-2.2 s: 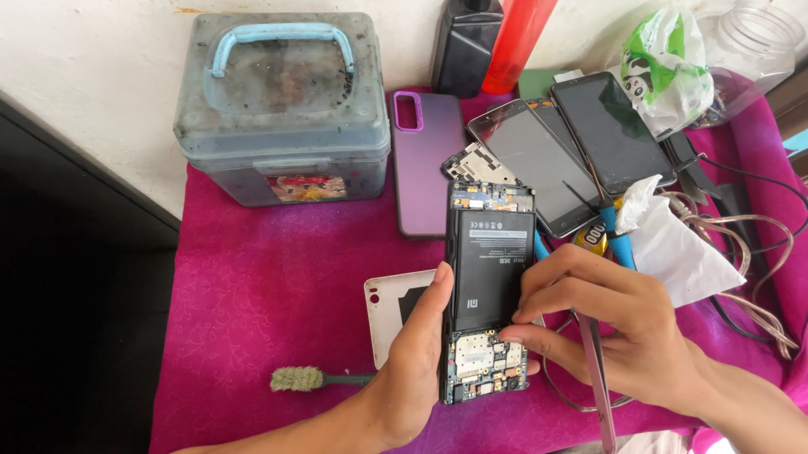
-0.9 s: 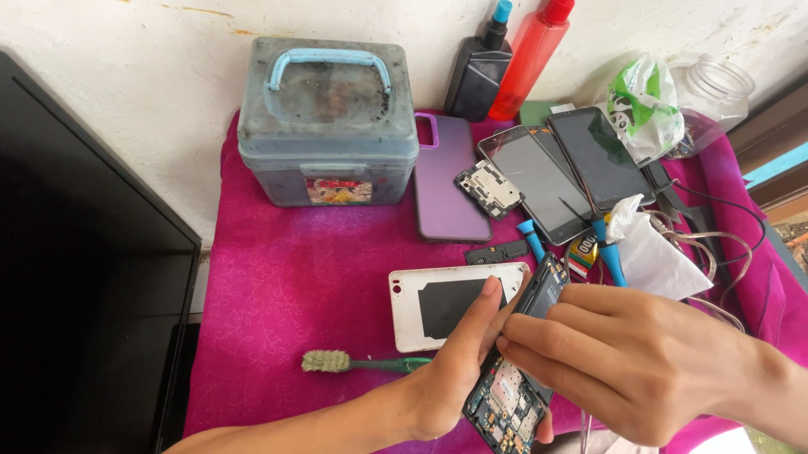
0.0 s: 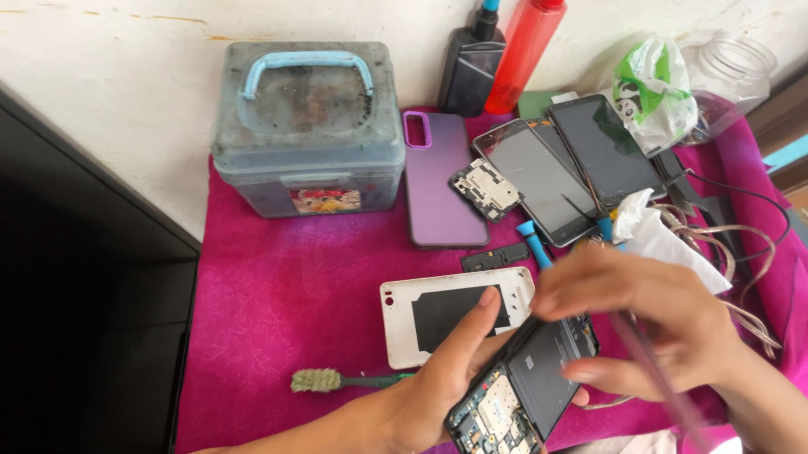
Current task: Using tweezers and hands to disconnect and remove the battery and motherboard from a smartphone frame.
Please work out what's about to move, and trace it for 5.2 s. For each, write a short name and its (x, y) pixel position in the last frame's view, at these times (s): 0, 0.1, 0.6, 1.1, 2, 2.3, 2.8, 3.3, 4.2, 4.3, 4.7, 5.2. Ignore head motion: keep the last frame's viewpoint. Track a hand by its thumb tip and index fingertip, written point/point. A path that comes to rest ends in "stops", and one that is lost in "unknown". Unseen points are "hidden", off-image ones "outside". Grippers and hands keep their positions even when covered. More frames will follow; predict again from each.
opened black smartphone with exposed battery and motherboard: (523, 382) (526, 383) (508, 346) (498, 346) (498, 353) (501, 357) (500, 355) (506, 363) (511, 365) stops
pink tweezers: (646, 359) (669, 307) (650, 332) (566, 360) (555, 373) (553, 384) (547, 375) (546, 383) (550, 386) stops
left hand: (490, 292)/(582, 353) (496, 292)/(586, 345) (498, 295)/(570, 357) (488, 286)/(529, 343) (488, 289)/(518, 349) (493, 300)/(522, 353) (492, 297)/(523, 347) (498, 308)/(534, 353) (502, 314)/(538, 348) (504, 316)/(537, 358) (506, 313)/(539, 350) (510, 315)/(540, 363)
right hand: (571, 376)/(550, 319) (631, 318)/(577, 311) (693, 370)/(628, 323) (561, 390)/(532, 344) (536, 392)/(515, 355) (590, 418)/(522, 373) (562, 389)/(516, 354) (576, 418)/(522, 374) (574, 417)/(534, 379) (580, 418)/(535, 384) (573, 405)/(537, 385) (580, 412)/(537, 385)

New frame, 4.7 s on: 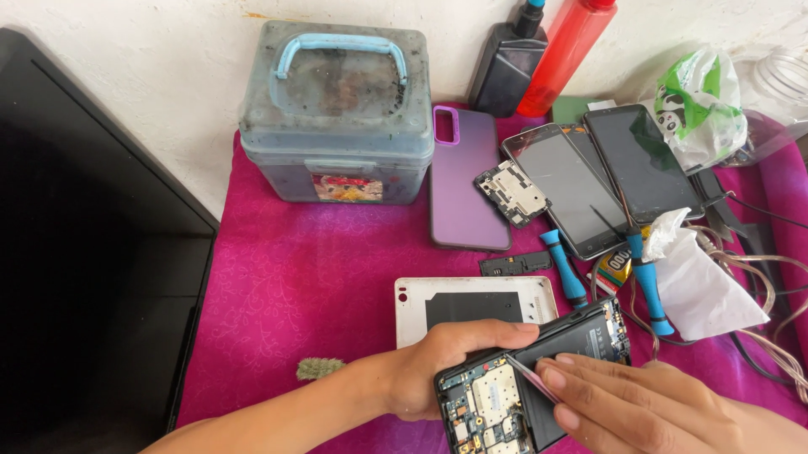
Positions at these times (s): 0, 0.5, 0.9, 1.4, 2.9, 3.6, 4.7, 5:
opened black smartphone with exposed battery and motherboard: (532, 385) (534, 386) (532, 386) (533, 387) (525, 374) (527, 384) (519, 332) (518, 332)
pink tweezers: (574, 415) (577, 416) (586, 414) (591, 416) (584, 408) (586, 414) (620, 392) (619, 394)
left hand: (531, 328)/(563, 371) (535, 331)/(563, 384) (533, 331)/(564, 384) (534, 336)/(565, 383) (525, 311)/(566, 377) (535, 323)/(558, 392) (514, 297)/(568, 307) (510, 293)/(565, 303)
right hand: (596, 433)/(561, 409) (603, 441)/(561, 409) (594, 450)/(570, 397) outside/(573, 394) (624, 445)/(559, 399) (615, 453)/(560, 403) (533, 369)/(547, 359) (528, 401)/(542, 364)

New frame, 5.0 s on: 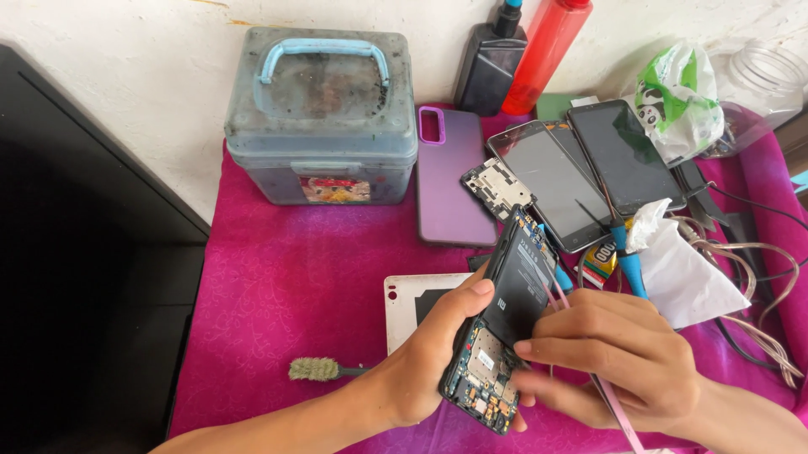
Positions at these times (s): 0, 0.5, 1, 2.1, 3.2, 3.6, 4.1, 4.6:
opened black smartphone with exposed battery and motherboard: (501, 320) (502, 314) (505, 320) (489, 270) (497, 277) (494, 277) (492, 281) (481, 291)
pink tweezers: (596, 373) (595, 355) (593, 358) (632, 337) (708, 296) (628, 331) (606, 340) (553, 325)
left hand: (491, 282)/(547, 290) (492, 283)/(547, 270) (493, 284)/(548, 274) (436, 245)/(457, 186) (503, 273)/(517, 254) (507, 288)/(516, 248) (507, 291)/(518, 280) (494, 282)/(505, 262)
right hand: (510, 385)/(523, 348) (521, 350)/(529, 334) (510, 376)/(527, 331) (533, 304)/(567, 309) (759, 325)/(673, 274) (581, 301)/(607, 295) (558, 312)/(603, 336) (531, 316)/(552, 324)

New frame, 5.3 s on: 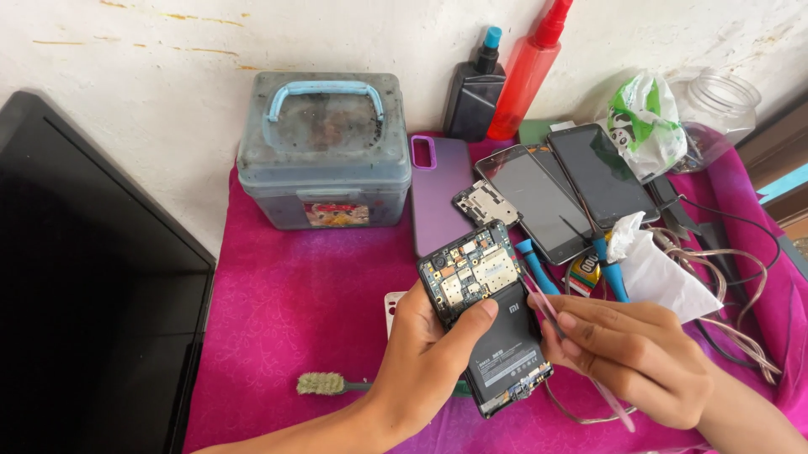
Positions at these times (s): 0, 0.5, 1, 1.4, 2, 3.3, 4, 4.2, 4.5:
opened black smartphone with exposed battery and motherboard: (487, 318) (490, 320) (484, 318) (483, 315) (488, 324) (487, 347) stops
pink tweezers: (571, 343) (585, 352) (600, 347) (595, 361) (569, 354) (570, 365) (580, 364) (575, 368) (614, 387)
left hand: (494, 301)/(502, 275) (491, 302)/(484, 258) (483, 298)/(474, 242) (485, 292)/(474, 253) (488, 298)/(483, 253) (492, 322)/(482, 268) stops
right hand: (563, 359)/(569, 334) (559, 346)/(577, 341) (566, 335)/(601, 349) (568, 330)/(590, 344) (557, 363)/(573, 370) (550, 371)/(557, 346) (560, 382)/(582, 361) (557, 393)/(562, 366) (580, 393)/(601, 381)

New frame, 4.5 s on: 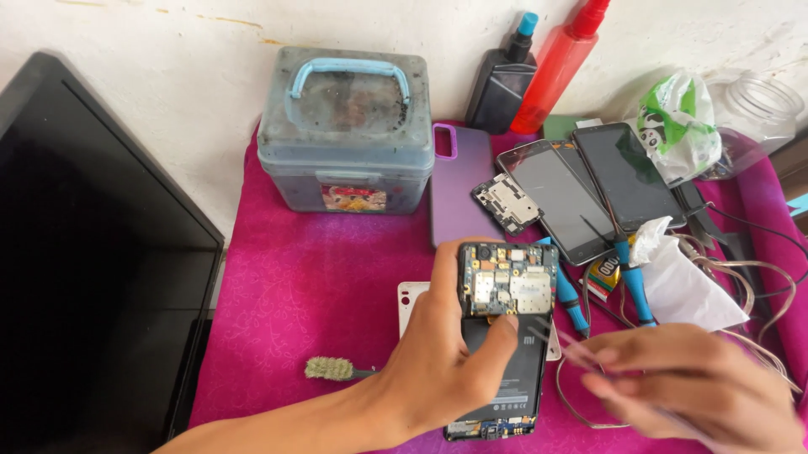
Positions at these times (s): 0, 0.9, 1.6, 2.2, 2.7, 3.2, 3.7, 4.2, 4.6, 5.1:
opened black smartphone with exposed battery and motherboard: (502, 340) (513, 369) (517, 370) (518, 372) (520, 378) (524, 379) (521, 381) (521, 380) (519, 377) (514, 367)
pink tweezers: (631, 391) (608, 360) (608, 367) (607, 374) (608, 380) (609, 379) (606, 383) (603, 384) (597, 392) (612, 378)
left hand: (506, 317)/(505, 260) (522, 347)/(529, 283) (525, 346)/(520, 299) (522, 348)/(524, 253) (523, 356)/(533, 286) (533, 353)/(533, 286) (526, 338)/(527, 292) (525, 336)/(524, 292) (530, 334)/(526, 286) (529, 335)/(518, 276)
right hand: (594, 394)/(618, 384) (567, 342)/(609, 364) (570, 368)/(551, 335) (553, 370)/(572, 373) (564, 381)/(570, 368) (563, 376)/(577, 369) (568, 383)/(558, 355) (566, 378)/(571, 368) (555, 387)/(557, 364) (571, 384)/(575, 356)

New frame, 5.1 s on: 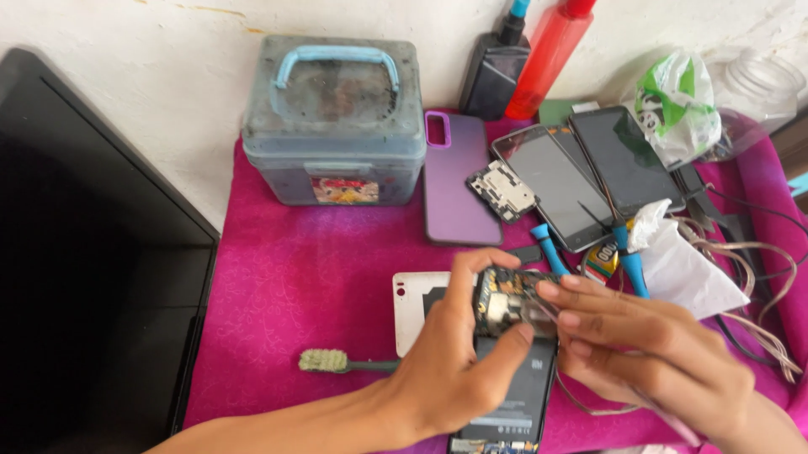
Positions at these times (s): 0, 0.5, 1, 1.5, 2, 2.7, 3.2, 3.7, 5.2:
opened black smartphone with exposed battery and motherboard: (511, 361) (503, 349) (503, 350) (501, 346) (500, 344) (499, 342) (500, 344) (497, 345) (504, 319)
pink tweezers: (611, 370) (655, 382) (655, 367) (642, 373) (645, 379) (625, 383) (627, 389) (645, 389) (607, 373)
left hand: (526, 328)/(515, 268) (501, 319)/(498, 257) (501, 319)/(496, 253) (499, 314)/(489, 249) (498, 314)/(486, 248) (496, 308)/(481, 243) (500, 317)/(488, 249) (497, 322)/(489, 254) (509, 309)/(477, 253)
right hand: (570, 376)/(573, 349) (581, 358)/(604, 370) (577, 339)/(602, 357) (577, 345)/(595, 348) (572, 341)/(611, 368) (581, 380)/(574, 361) (570, 370)/(586, 370) (569, 346)/(610, 373) (556, 331)/(573, 344)

